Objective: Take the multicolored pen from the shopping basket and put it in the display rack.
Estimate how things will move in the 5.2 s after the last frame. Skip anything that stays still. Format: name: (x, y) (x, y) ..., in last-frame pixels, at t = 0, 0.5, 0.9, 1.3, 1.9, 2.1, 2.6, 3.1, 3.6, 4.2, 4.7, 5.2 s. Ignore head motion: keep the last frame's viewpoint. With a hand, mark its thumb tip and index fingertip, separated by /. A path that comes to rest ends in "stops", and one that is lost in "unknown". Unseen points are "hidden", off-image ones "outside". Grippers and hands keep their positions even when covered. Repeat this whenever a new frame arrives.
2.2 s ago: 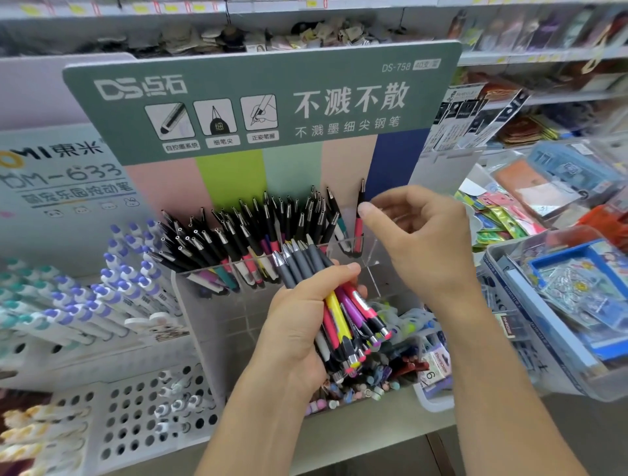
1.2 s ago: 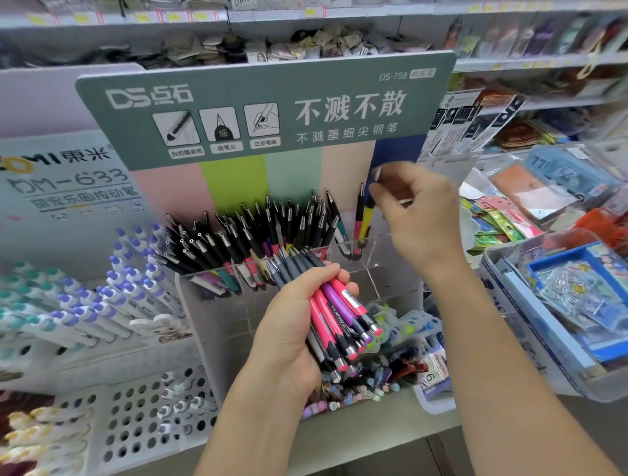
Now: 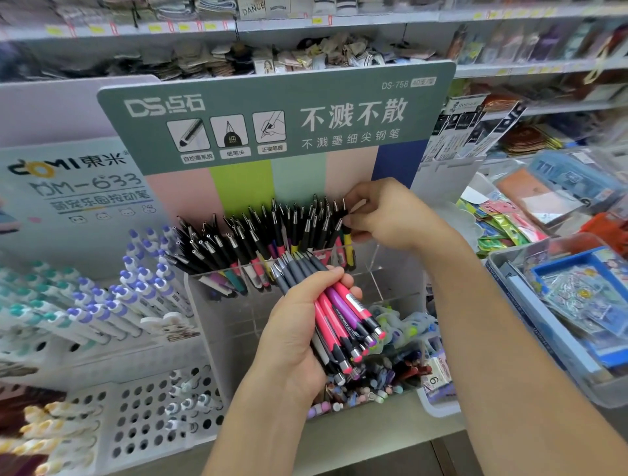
bunch of multicolored pens: (329, 312) (340, 307) (356, 313) (335, 316) (325, 323) (331, 321) (349, 320) (333, 308) (327, 310) (342, 309) (345, 309) (332, 315)
pink pen with black grip: (350, 299) (365, 294) (394, 285) (396, 195) (348, 228) (350, 232) (350, 232) (350, 232) (350, 232) hidden hidden hidden
purple pen with black grip: (337, 300) (350, 298) (370, 299) (347, 305) (339, 312) (346, 312) (364, 311) (398, 197) (353, 225) hidden hidden hidden
blue pen with black grip: hidden hidden hidden hidden hidden hidden hidden (349, 298) (343, 299) (359, 302) (373, 279) (378, 189)
pink pen with black grip: hidden hidden hidden hidden hidden hidden hidden hidden hidden hidden (357, 297) (337, 303)
left hand: (352, 274)/(358, 282) (367, 270)/(373, 275) (389, 269)/(401, 275) (359, 272)/(353, 278) (351, 279)/(346, 284) (357, 278)/(356, 285) (386, 283)/(386, 291) (357, 262)/(359, 275) (350, 263)/(354, 274) (374, 273)/(379, 283) (379, 261)/(402, 272) (354, 261)/(347, 272)
right hand: (348, 223)/(345, 216) (368, 226)/(363, 236) (374, 239)/(366, 253) (405, 171)/(404, 170) (350, 207)/(344, 208) (364, 205)/(355, 207) (348, 259)/(354, 277) (436, 170)/(430, 173) (355, 205)/(355, 203) (336, 254)/(341, 274) (364, 235)/(368, 247) (392, 168)/(390, 163)

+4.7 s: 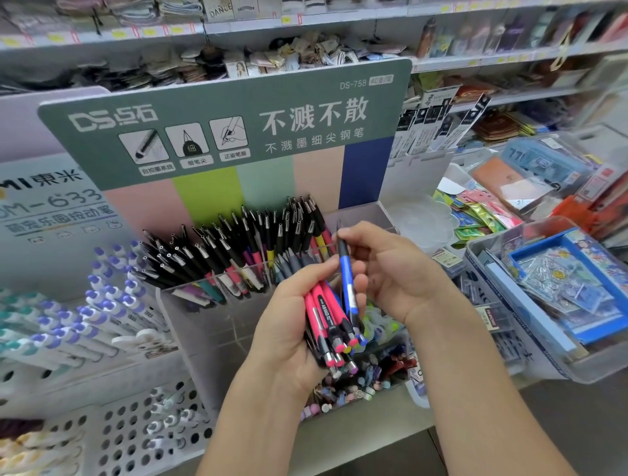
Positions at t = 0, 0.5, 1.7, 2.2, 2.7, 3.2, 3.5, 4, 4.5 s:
bunch of multicolored pens: (319, 312) (307, 319) (334, 319) (311, 318) (306, 322) (324, 316) (335, 314) (313, 313) (302, 316)
blue pen with black grip: (347, 280) (348, 188) (329, 227) (329, 227) hidden hidden hidden hidden hidden
pink pen with black grip: (331, 299) (312, 307) (350, 312) (365, 188) (328, 230) (329, 229) (329, 229) hidden hidden
pink pen with black grip: hidden hidden (337, 323) (312, 316) (303, 312) (328, 314) (338, 310) (350, 195) (328, 232)
left hand: (350, 262)/(374, 271) (326, 263)/(320, 274) (369, 276)/(362, 290) (335, 257)/(330, 274) (316, 264)/(308, 279) (349, 266)/(342, 278) (367, 261)/(360, 275) (323, 263)/(320, 269) (312, 262)/(312, 273)
right hand: (336, 236)/(340, 248) (359, 167)/(358, 162) (326, 264)/(331, 272) (389, 157)/(382, 159) (326, 208)/(326, 207) (300, 254)/(312, 278) (326, 249)/(333, 263) (363, 163)/(356, 163) (322, 202)/(318, 205)

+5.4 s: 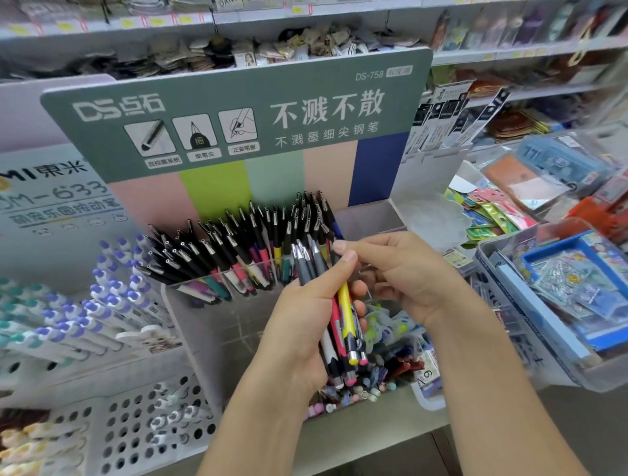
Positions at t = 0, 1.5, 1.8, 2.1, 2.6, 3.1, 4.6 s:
bunch of multicolored pens: (332, 312) (311, 316) (316, 314) (324, 314) (334, 318) (324, 318) (337, 325)
yellow pen with black grip: (344, 299) (345, 214) (339, 220) hidden hidden hidden hidden
pink pen with black grip: hidden (318, 304) (322, 299) (331, 297) (351, 305) (391, 190) hidden
pink pen with black grip: hidden (313, 319) (316, 314) (324, 311) (342, 320) (326, 319) (336, 315)
left hand: (361, 253)/(369, 265) (322, 255)/(325, 269) (327, 261)/(328, 269) (334, 259)/(340, 269) (362, 265)/(371, 275) (331, 257)/(336, 269) (329, 242)/(362, 269)
right hand: (333, 245)/(340, 265) (347, 196)/(344, 200) (340, 203)/(340, 198) (341, 212)/(314, 192) (329, 251)/(335, 279) (429, 157)/(412, 168) (327, 293)/(322, 275)

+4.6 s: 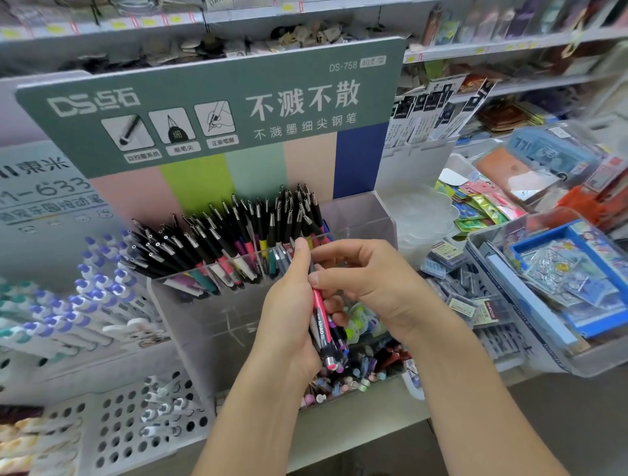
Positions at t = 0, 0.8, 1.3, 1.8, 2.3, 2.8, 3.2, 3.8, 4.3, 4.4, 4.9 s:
bunch of multicolored pens: (319, 314) (297, 316) (302, 316) (331, 317) (306, 324) (298, 324) (305, 319) (312, 319) (297, 321) (295, 316) (299, 310)
pink pen with black grip: (319, 304) (329, 213) (320, 219) hidden hidden hidden hidden hidden hidden hidden hidden
purple pen with black grip: hidden (298, 300) (304, 304) (340, 308) (349, 181) (328, 216) (324, 212) (324, 212) (324, 212) (324, 212) hidden
purple pen with black grip: hidden hidden hidden hidden (304, 324) (295, 317) (309, 319) (329, 274) (359, 181) (340, 189) (327, 216)
blue pen with black grip: hidden hidden hidden hidden hidden hidden hidden hidden (292, 292) (293, 291) (304, 297)
white pen with black grip: hidden hidden hidden hidden hidden hidden hidden hidden (297, 328) (291, 314) (299, 315)
left hand: (310, 233)/(344, 259) (293, 254)/(308, 270) (301, 249)/(307, 277) (358, 265)/(352, 283) (290, 240)/(303, 270) (289, 256)/(299, 273) (316, 246)/(328, 267) (316, 249)/(327, 274) (293, 247)/(298, 278) (296, 254)/(297, 275) (302, 251)/(316, 257)
right hand: (308, 283)/(304, 265) (330, 194)/(324, 186) (331, 193)/(335, 195) (328, 258)/(335, 278) (369, 150)/(363, 158) (331, 196)/(326, 190) (327, 208)/(327, 228) (345, 216)/(339, 225) (387, 125)/(382, 129) (350, 147)/(347, 143) (326, 196)/(323, 185)

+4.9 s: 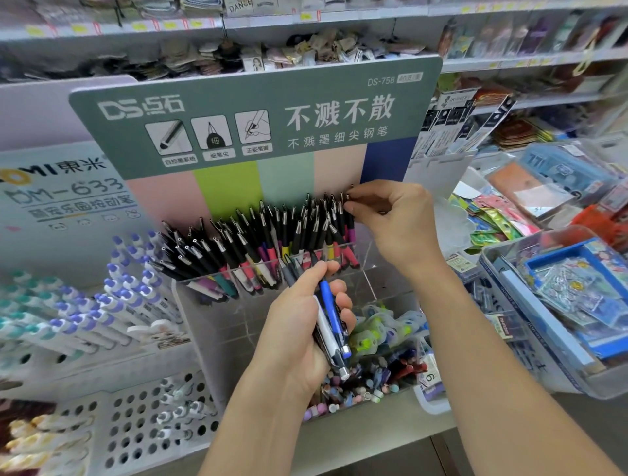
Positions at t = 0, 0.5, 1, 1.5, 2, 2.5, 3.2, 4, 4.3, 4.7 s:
bunch of multicolored pens: (324, 319) (338, 314) (330, 323) (314, 315) (326, 311) (328, 320) (326, 306) (346, 296) hidden hidden
blue pen with black grip: (330, 306) (350, 291) (401, 193) (354, 222) (355, 227) (356, 226) hidden hidden hidden hidden
white pen with black grip: (324, 324) (343, 324) (339, 328) (319, 313) (332, 297) (370, 248) (359, 235) (362, 225) (362, 225) hidden
blue pen with black grip: hidden hidden hidden (307, 299) (326, 308) (331, 325) (327, 296) (351, 287) (370, 246) (311, 218)
teal pen with black grip: hidden hidden hidden (305, 308) (322, 323) (328, 334) (326, 315) (347, 300) (334, 309) (261, 300)
left hand: (328, 260)/(343, 266) (355, 248)/(374, 261) (341, 248)/(351, 273) (309, 263)/(316, 276) (330, 252)/(350, 260) (332, 256)/(363, 270) (335, 256)/(339, 244) (360, 267)/(372, 288) (343, 269)/(370, 276) (239, 266)/(269, 280)
right hand: (350, 205)/(348, 195) (345, 241)/(343, 267) (438, 163)/(425, 170) (357, 193)/(351, 188) (356, 210)/(352, 205) (403, 202)/(392, 209) (360, 205)/(359, 205) (346, 243)/(343, 247) (395, 205)/(388, 209) (332, 187)/(326, 184)

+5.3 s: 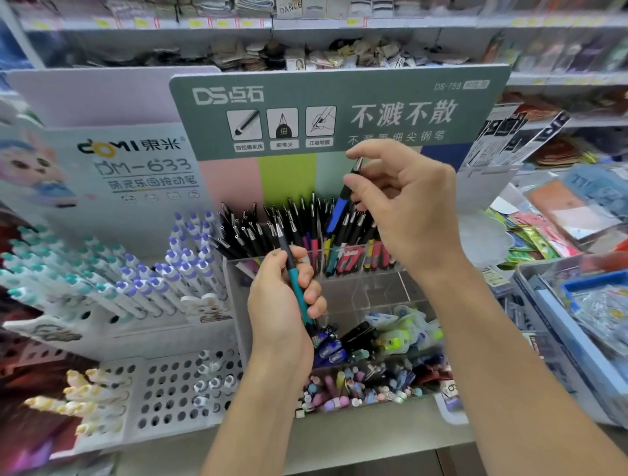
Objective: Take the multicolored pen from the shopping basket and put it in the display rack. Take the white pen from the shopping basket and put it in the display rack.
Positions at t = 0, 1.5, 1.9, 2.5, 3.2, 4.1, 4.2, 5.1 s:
teal pen with black grip: (295, 283) (310, 271) (357, 256) (422, 213) (416, 233) hidden hidden hidden
left hand: (285, 252)/(304, 254) (303, 252)/(318, 254) (358, 247)/(360, 247) (351, 236)/(360, 236) (396, 235)/(408, 238) outside outside outside
right hand: (353, 175)/(350, 153) (356, 228)/(344, 178) (360, 222)/(353, 229) (428, 188)/(421, 185) (412, 221)/(422, 205) outside outside outside

